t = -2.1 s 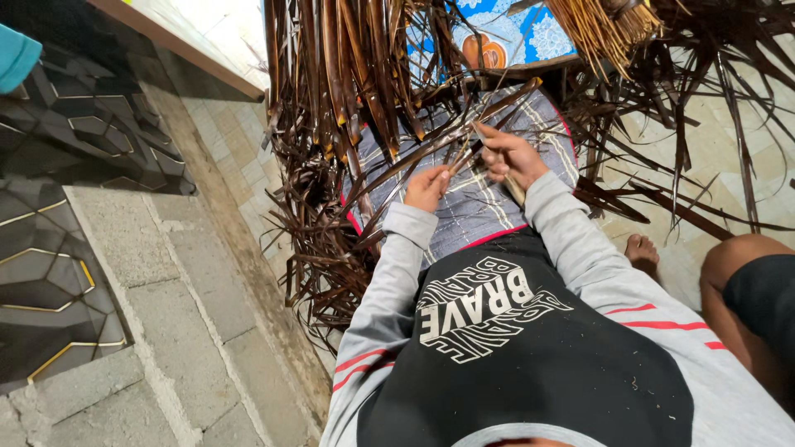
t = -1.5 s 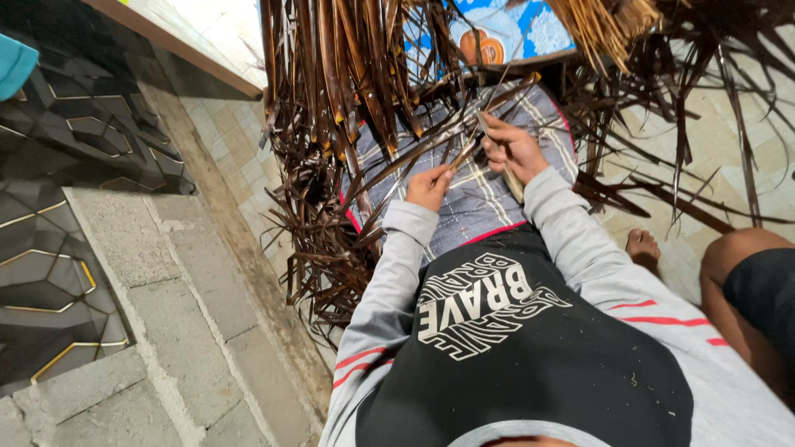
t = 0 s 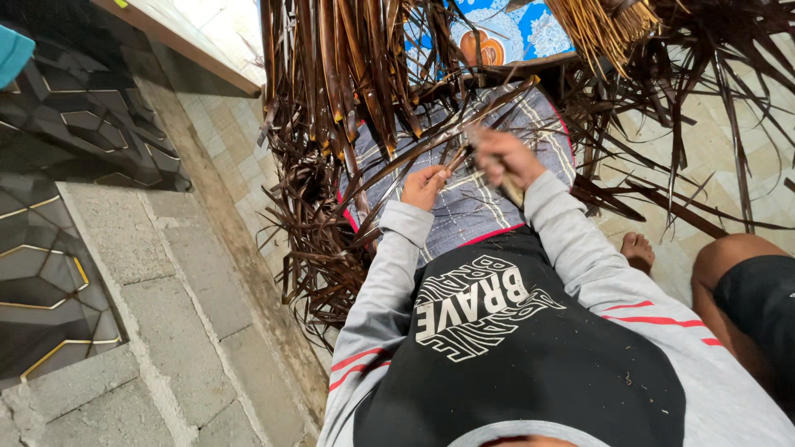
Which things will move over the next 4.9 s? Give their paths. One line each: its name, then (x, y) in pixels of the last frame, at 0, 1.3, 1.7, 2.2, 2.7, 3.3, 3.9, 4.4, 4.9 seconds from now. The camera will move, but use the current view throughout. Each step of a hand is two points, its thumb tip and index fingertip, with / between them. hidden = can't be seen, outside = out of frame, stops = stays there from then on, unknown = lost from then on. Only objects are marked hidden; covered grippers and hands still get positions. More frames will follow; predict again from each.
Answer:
small knife with wooden handle: (496, 170) (480, 182) (477, 185) (476, 184) (476, 184) (481, 177) (486, 174) (503, 165) (505, 164)
left hand: (446, 172)/(452, 168) (444, 165)/(445, 158) (443, 166)/(442, 157) (444, 166)/(446, 160) (443, 166)/(445, 163) (437, 174)/(443, 173) (423, 188)/(428, 183) (403, 203)/(407, 198) (403, 202)/(410, 197)
right hand: (477, 141)/(465, 126) (458, 168)/(443, 146) (455, 172)/(439, 151) (454, 171)/(440, 152) (456, 171)/(440, 152) (465, 163)/(454, 147) (470, 157)/(453, 140) (488, 135)/(479, 117) (492, 136)/(482, 114)

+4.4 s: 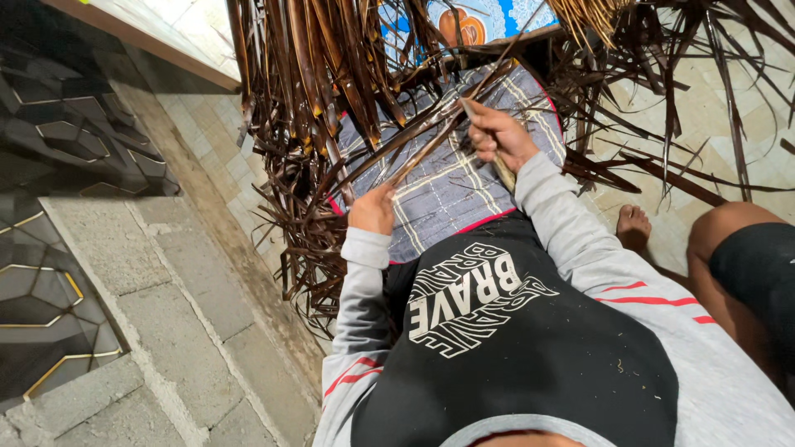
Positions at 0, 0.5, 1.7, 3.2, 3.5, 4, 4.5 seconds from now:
small knife with wooden handle: (489, 147) (491, 145) (494, 146) (482, 163) (473, 173) (479, 163) (474, 169)
left hand: (391, 193)/(395, 187) (391, 192)/(397, 186) (383, 200)/(389, 193) (386, 177)/(390, 171) (394, 181)/(397, 173) (387, 193)/(392, 188) (391, 195)/(394, 189)
right hand: (472, 118)/(462, 99) (476, 117)/(464, 96) (478, 118)/(466, 98) (465, 137)/(450, 119) (448, 149)/(434, 126) (460, 134)/(449, 113) (450, 143)/(436, 123)

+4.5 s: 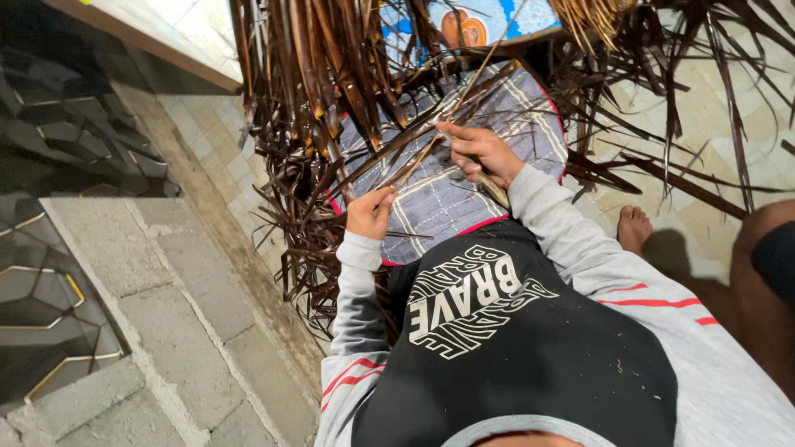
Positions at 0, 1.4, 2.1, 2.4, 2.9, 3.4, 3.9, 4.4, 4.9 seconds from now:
small knife with wooden handle: (476, 169) (487, 161) (490, 161) (503, 146) (493, 160) (499, 151) (496, 153) (491, 152) (487, 165)
brown palm leaflet with thin midrib: (424, 153) (420, 155) (416, 153) (414, 151) (442, 132) (434, 146) (438, 143) (430, 145) (437, 146)
left hand: (393, 195)/(396, 189) (375, 213)/(380, 208) (374, 203)/(375, 199) (321, 216)/(320, 216) (434, 136)/(438, 124) (406, 166)/(416, 153) (419, 157)/(424, 148) (413, 157)/(413, 146) (426, 155)/(428, 148)
right hand: (452, 143)/(438, 123) (469, 126)/(455, 106) (470, 121)/(461, 100) (493, 105)/(486, 85) (483, 122)/(467, 99) (494, 107)/(484, 86) (488, 114)/(479, 90) (483, 111)/(476, 88) (469, 126)/(458, 106)

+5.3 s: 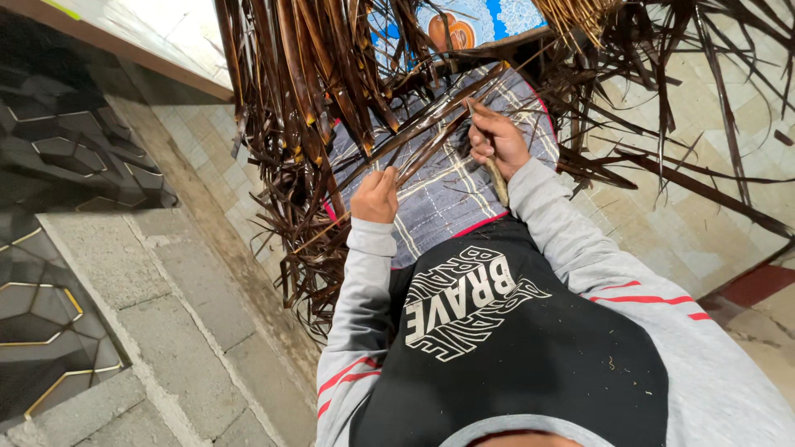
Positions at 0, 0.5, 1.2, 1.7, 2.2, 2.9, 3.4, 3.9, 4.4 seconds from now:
brown palm leaflet with thin midrib: (416, 160) (420, 152) (413, 154) (400, 155) (410, 139) (416, 144) (382, 152) (343, 167) (291, 165)
left hand: (393, 175)/(395, 169) (410, 163)/(411, 155) (393, 169)/(395, 164) (373, 172)/(374, 170) (404, 152)/(407, 148) (418, 152)/(420, 147) (367, 177)/(371, 174) (310, 188)/(312, 188) (245, 176)/(252, 176)
right hand: (473, 116)/(463, 96) (463, 121)/(450, 104) (480, 105)/(475, 88) (488, 101)/(482, 85) (482, 105)/(478, 92) (467, 114)/(460, 99) (475, 110)/(469, 93) (481, 107)/(479, 93) (491, 100)/(488, 83)

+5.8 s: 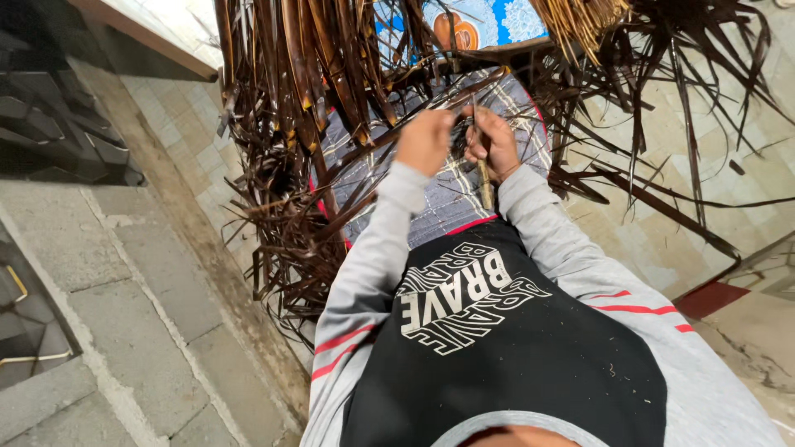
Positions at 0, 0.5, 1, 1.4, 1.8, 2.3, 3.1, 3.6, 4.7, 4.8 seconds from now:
small knife with wooden handle: (481, 154) (486, 155) (490, 147) (459, 170) (474, 157) (474, 155) (453, 185) (465, 173) (471, 170) (461, 175)
brown palm leaflet with thin midrib: (435, 122) (435, 136) (358, 168) (413, 147) (403, 151) (395, 157) (419, 148) (414, 153) (401, 167) (404, 166)
left hand: (450, 117)/(452, 118) (456, 136)/(457, 134) (361, 166)/(359, 164) (426, 140)/(424, 137) (400, 157)/(399, 152) (386, 162)/(388, 159) (417, 154)/(417, 150) (408, 161)/(408, 157) (382, 178)/(385, 175) (385, 176)/(388, 173)
right hand: (479, 112)/(466, 106) (480, 110)/(478, 113) (510, 98)/(496, 89) (446, 136)/(437, 114) (465, 122)/(461, 100) (469, 121)/(465, 95) (430, 162)/(417, 138) (445, 143)/(433, 126) (455, 136)/(443, 116) (444, 152)/(433, 126)

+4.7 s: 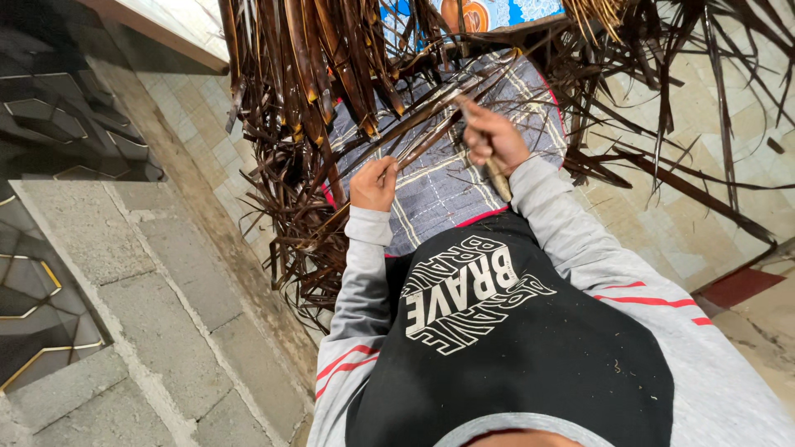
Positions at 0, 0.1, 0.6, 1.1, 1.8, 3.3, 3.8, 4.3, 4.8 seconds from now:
small knife with wooden handle: (486, 153) (476, 158) (489, 151) (499, 141) (492, 149) (479, 160) (496, 147) (485, 159) (480, 158)
brown palm leaflet with thin midrib: (414, 151) (416, 150) (414, 154) (409, 156) (417, 147) (433, 134) (426, 144) (433, 136) (436, 135)
left hand: (394, 164)/(397, 161) (398, 162)/(400, 159) (393, 168)/(395, 164) (379, 174)/(381, 171) (401, 154)/(403, 149) (427, 142)/(429, 138) (410, 159)/(413, 154) (423, 147)/(425, 145) (432, 144)/(434, 139)
right hand: (469, 118)/(457, 97) (458, 135)/(446, 109) (472, 118)/(465, 92) (484, 107)/(478, 82) (477, 115)/(469, 88) (458, 130)/(448, 107) (482, 111)/(475, 88) (468, 127)/(458, 103) (463, 127)/(455, 103)

